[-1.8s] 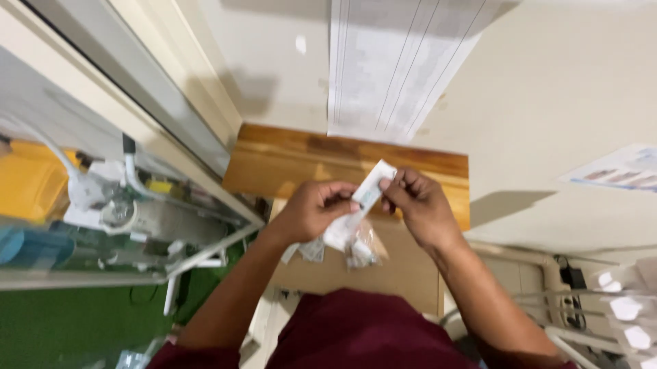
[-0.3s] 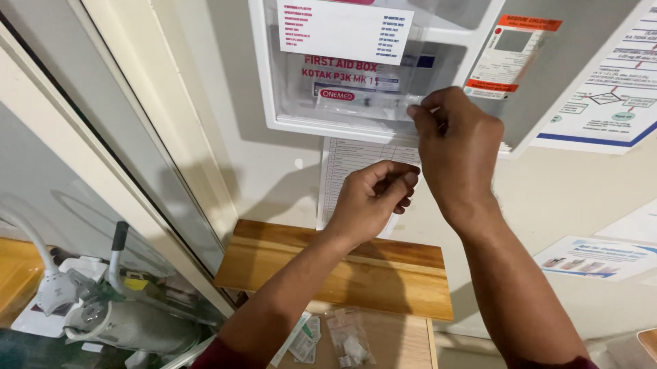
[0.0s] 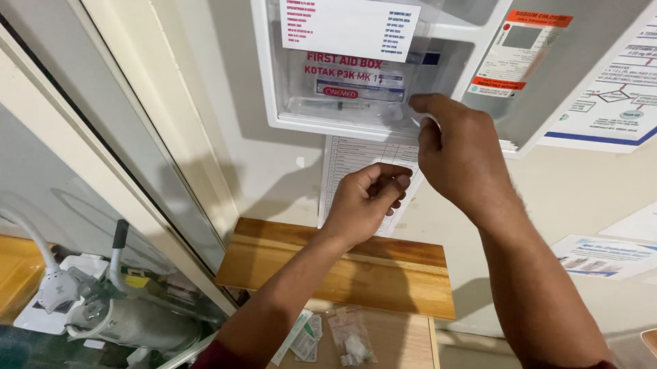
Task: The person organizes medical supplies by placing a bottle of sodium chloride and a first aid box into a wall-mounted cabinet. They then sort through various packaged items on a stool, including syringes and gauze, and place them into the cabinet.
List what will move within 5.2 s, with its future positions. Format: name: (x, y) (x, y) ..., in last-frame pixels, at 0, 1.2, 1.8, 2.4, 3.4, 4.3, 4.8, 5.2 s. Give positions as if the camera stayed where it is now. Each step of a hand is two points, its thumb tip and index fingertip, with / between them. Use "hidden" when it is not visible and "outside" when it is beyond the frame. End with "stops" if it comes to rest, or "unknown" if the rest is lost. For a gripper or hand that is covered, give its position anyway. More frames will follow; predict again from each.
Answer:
narrow wrapped syringe with blue needle: (293, 336) (293, 336) (326, 278) (356, 245) (430, 187) (404, 93) (362, 87) (347, 103)
left hand: (403, 181)/(409, 176) (379, 198)/(383, 193) (344, 259)/(339, 249) (355, 253)/(352, 244) (408, 188)/(414, 181) (399, 218)/(402, 211) (398, 223)/(401, 215) (402, 229)/(404, 220)
right hand: (429, 125)/(414, 104) (413, 176)/(418, 134) (393, 253)/(391, 245) (372, 262)/(374, 257) (474, 211)/(480, 198) (459, 100)/(455, 95) (460, 59)/(411, 82) (469, 34)/(405, 74)

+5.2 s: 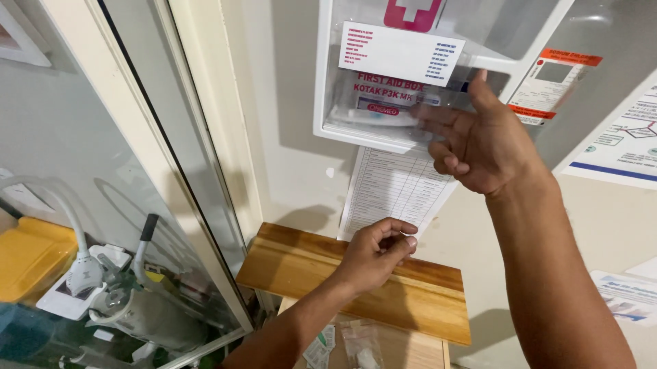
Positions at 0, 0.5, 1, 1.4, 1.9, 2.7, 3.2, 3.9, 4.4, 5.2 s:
narrow wrapped syringe with blue needle: (378, 117) (370, 128) stops
bunch of alcohol swab packets: (320, 346) (320, 346) (320, 346) (320, 346) (355, 309) (358, 317) (386, 265) (392, 260) (390, 270) (392, 264)
left hand: (413, 242)/(415, 234) (413, 245)/(415, 238) (406, 239)/(411, 231) (389, 223)/(391, 213) (369, 264)/(366, 258) (358, 277)/(353, 268) (376, 277)/(378, 262) (373, 265)/(377, 247) (376, 268)/(384, 253) (354, 318)/(359, 293)
right hand: (487, 70)/(427, 99) (493, 71)/(433, 99) (509, 102)/(439, 125) (428, 259)/(422, 254) (360, 326)/(354, 292) (361, 328)/(361, 314) (388, 267)/(387, 263) (404, 263)/(408, 248) (393, 272)/(394, 254) (401, 266)/(401, 251)

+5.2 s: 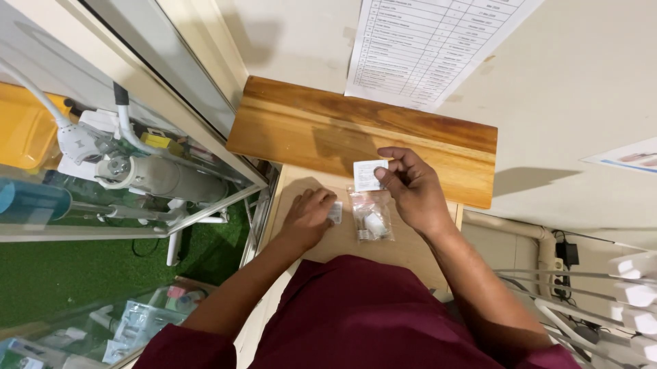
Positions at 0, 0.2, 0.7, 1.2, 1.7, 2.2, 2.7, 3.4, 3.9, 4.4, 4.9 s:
bunch of alcohol swab packets: (370, 174) (365, 180) (370, 179) (379, 183) (375, 190) (373, 188) (420, 114) outside outside outside hidden
single alcohol swab packet: (334, 212) (330, 217) (359, 178) hidden hidden hidden hidden hidden hidden hidden hidden
left hand: (330, 227)/(335, 201) (326, 224)/(326, 206) (366, 191)/(358, 171) (374, 197)/(375, 162) (354, 184)/(373, 157) (362, 183)/(382, 166) (408, 120)/(421, 92) (392, 133)/(391, 104) (382, 135)/(381, 107) (361, 134)/(361, 113) (358, 154)/(359, 141)
right hand: (379, 172)/(380, 155) (373, 178)/(372, 161) (381, 178)/(377, 164) (391, 179)/(391, 160) (391, 190)/(385, 169) (385, 184)/(385, 175) (434, 133)/(440, 122) outside (467, 2)/(452, 1) (418, 10)/outside (451, 23)/(448, 24)

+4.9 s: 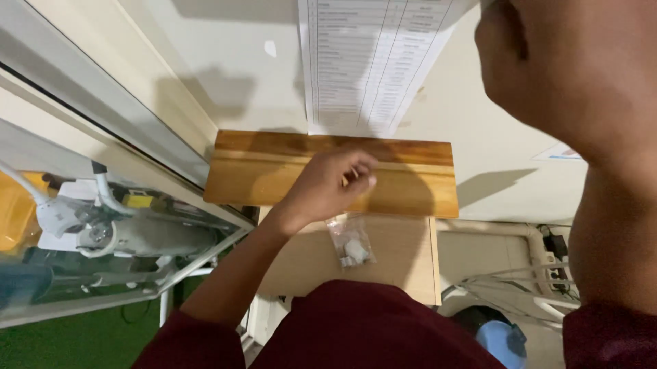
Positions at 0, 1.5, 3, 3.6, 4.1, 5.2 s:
clear zip bag with ampoules: (351, 242) (439, 135) (429, 145) (460, 141) outside outside
left hand: (373, 172)/(373, 157) (407, 168)/(414, 144) (415, 174)/(414, 151) (429, 165)/(427, 129) (419, 149)/(419, 118) (413, 156)/(413, 130)
right hand: (476, 29)/(472, 30) (440, 171)/(438, 157) (439, 181)/(447, 149) (456, 191)/(471, 165) (486, 59)/outside (477, 13)/outside

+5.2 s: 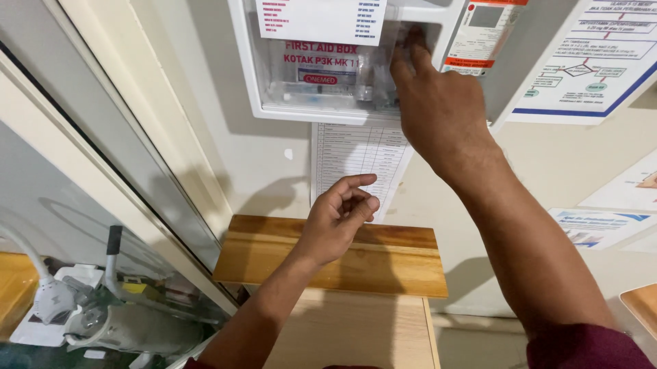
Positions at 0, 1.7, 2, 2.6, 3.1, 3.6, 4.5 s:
left hand: (376, 203)/(376, 182) outside outside outside outside unknown

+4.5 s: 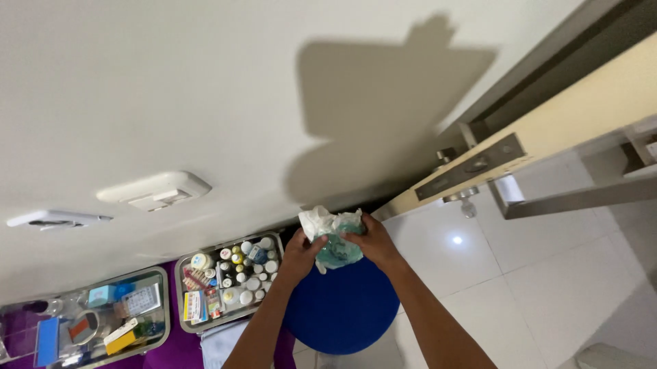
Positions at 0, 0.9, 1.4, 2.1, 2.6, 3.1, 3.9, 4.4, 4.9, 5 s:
packaged green oxygen mask and tubing: (335, 238) outside hidden hidden hidden hidden hidden hidden hidden hidden

